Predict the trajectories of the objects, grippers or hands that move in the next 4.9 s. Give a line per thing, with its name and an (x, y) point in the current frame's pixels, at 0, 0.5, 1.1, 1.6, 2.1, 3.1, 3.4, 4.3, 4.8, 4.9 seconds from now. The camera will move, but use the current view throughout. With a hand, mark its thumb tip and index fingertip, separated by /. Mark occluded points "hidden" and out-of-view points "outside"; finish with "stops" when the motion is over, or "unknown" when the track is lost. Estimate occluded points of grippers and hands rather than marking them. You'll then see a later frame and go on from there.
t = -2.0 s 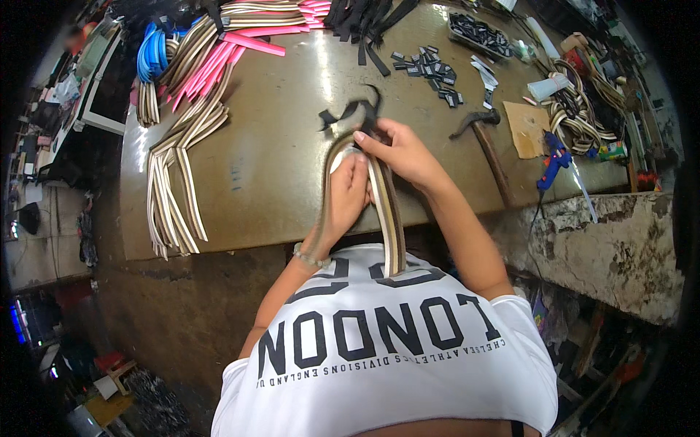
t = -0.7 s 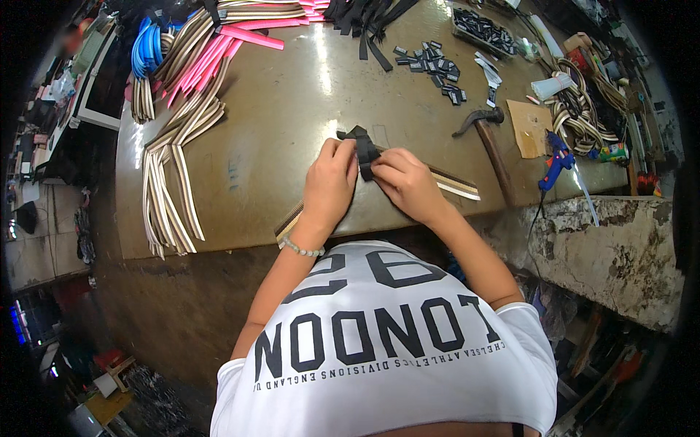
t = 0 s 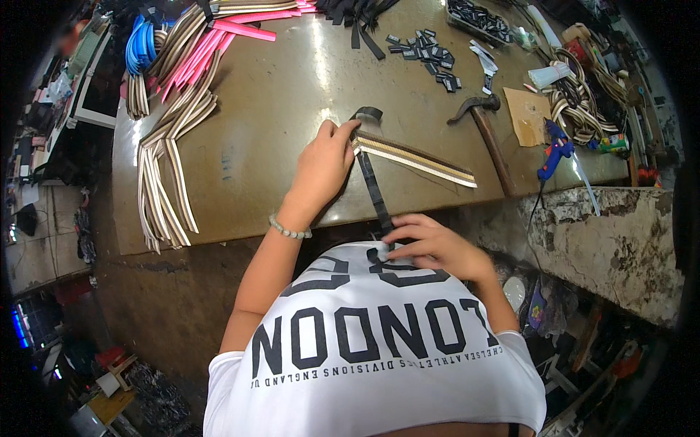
blue hot glue gun: (559, 146) (557, 137) (404, 105) (407, 154) (556, 148) stops
small grey printed label: hidden hidden hidden hidden hidden (380, 114) (363, 136) (357, 135) (352, 147) (363, 151)
small grey printed label: hidden hidden hidden hidden hidden (372, 96) (352, 119) (329, 137) (324, 119) (288, 106)
left hand: (350, 146)/(354, 123) (350, 158)/(350, 149) (351, 151)/(354, 141) (351, 152)/(354, 142) (347, 154)/(349, 144) (358, 131)/(356, 110) (349, 128)/(336, 100) (342, 139)/(331, 115) (316, 120)/(323, 119) (285, 110)/(296, 106)
right hand: (413, 258)/(404, 252) (542, 130)/(551, 136) (405, 118)/(423, 94) (412, 170)/(424, 140) (541, 165)/(546, 185) (390, 111)/(386, 110) (373, 127)/(365, 128) (359, 138)/(359, 121) (364, 151)/(362, 138) (368, 154)/(365, 141)

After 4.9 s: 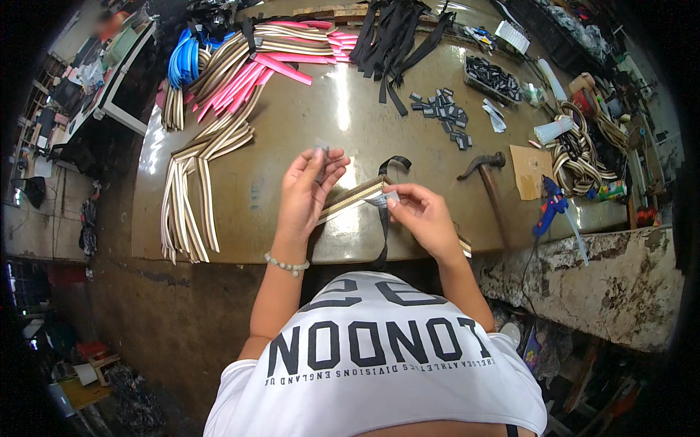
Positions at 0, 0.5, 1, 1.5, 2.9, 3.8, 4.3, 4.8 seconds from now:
black ribbon strip: (384, 216) (384, 216) (384, 216) (384, 216) (381, 211) (382, 153) (382, 157) (379, 158)
claw hammer with wooden handle: (491, 191) (491, 191) (491, 191) (491, 191) (491, 191) (491, 191) (491, 187) (403, 173)
small grey printed label: (382, 199) (386, 178) (391, 195) (386, 198) (377, 186) hidden hidden (370, 187)
small grey printed label: (320, 151) (354, 198) (356, 203) (354, 205) (361, 193) hidden hidden hidden
left hand: (318, 154)/(328, 152) (373, 191)/(377, 181) (382, 196)/(380, 194) (378, 201)/(375, 196) (372, 189)/(371, 185) (384, 192)/(381, 176) (386, 193)/(381, 174) (354, 178)/(354, 164)
right hand: (387, 202)/(384, 191) (398, 189)/(395, 178) (397, 195)/(390, 188) (393, 200)/(388, 195) (391, 208)/(389, 197) (385, 136)/(387, 129) (493, 187)/(503, 182) (404, 192)/(412, 198)

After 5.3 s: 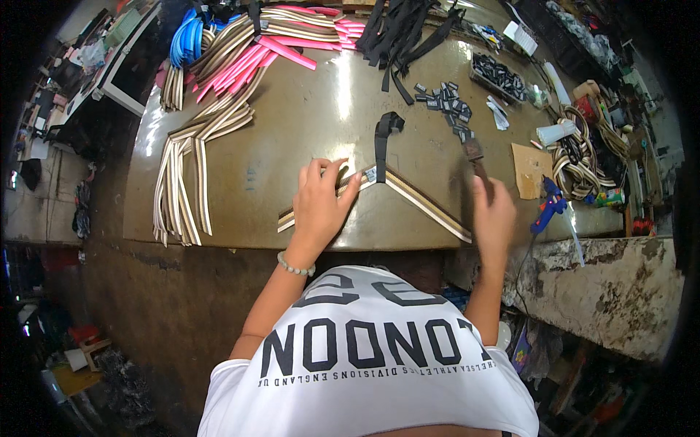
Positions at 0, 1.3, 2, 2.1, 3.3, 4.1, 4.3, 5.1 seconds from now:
brown and cream striped V-shaped strap: (380, 175) (252, 20) stops
black ribbon strip: (381, 144) (251, 18) stops
claw hammer with wooden handle: (481, 175) (499, 187) stops
small grey printed label: (370, 174) (243, 18) (242, 14) (242, 14) hidden hidden hidden hidden
small white and green tube: hidden hidden hidden hidden (360, 237) (547, 99) (549, 113) hidden
left hand: (356, 181)/(349, 170) (226, 25)/(221, 19) (173, 200)/(177, 197) (170, 204)/(173, 200) (355, 230)/(349, 230) (348, 220)/(348, 226) (350, 220)/(347, 227) (354, 219)/(353, 223)
right hand: (476, 183)/(485, 182) (541, 107)/(552, 107) (550, 93)/(555, 103) (554, 99)/(557, 108) (360, 248)/(368, 240) (549, 99)/(549, 112) (553, 106)/(553, 120) (560, 114)/(566, 124)

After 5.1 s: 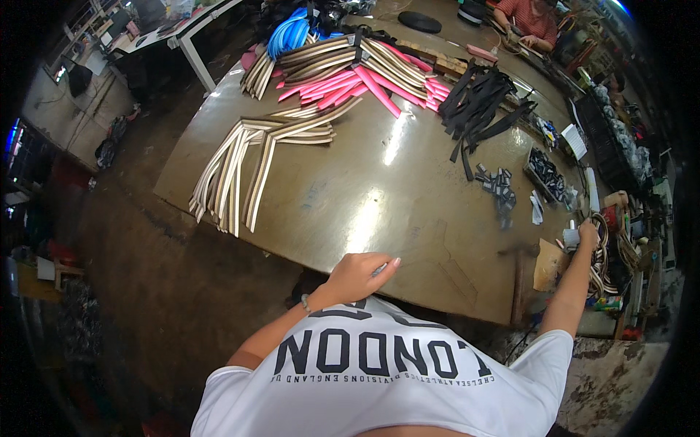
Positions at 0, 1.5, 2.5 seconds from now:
small grey printed label: (378, 270) (439, 140) (371, 238)
small white and green tube: hidden (532, 398) (484, 399)
black ribbon strip: hidden (455, 139) (426, 195)
left hand: (392, 266)/(388, 268) (449, 150)/(435, 143) (389, 242)/(375, 241)
right hand: (587, 218)/(589, 228) (509, 416)/(526, 399) (459, 436)/(478, 413)

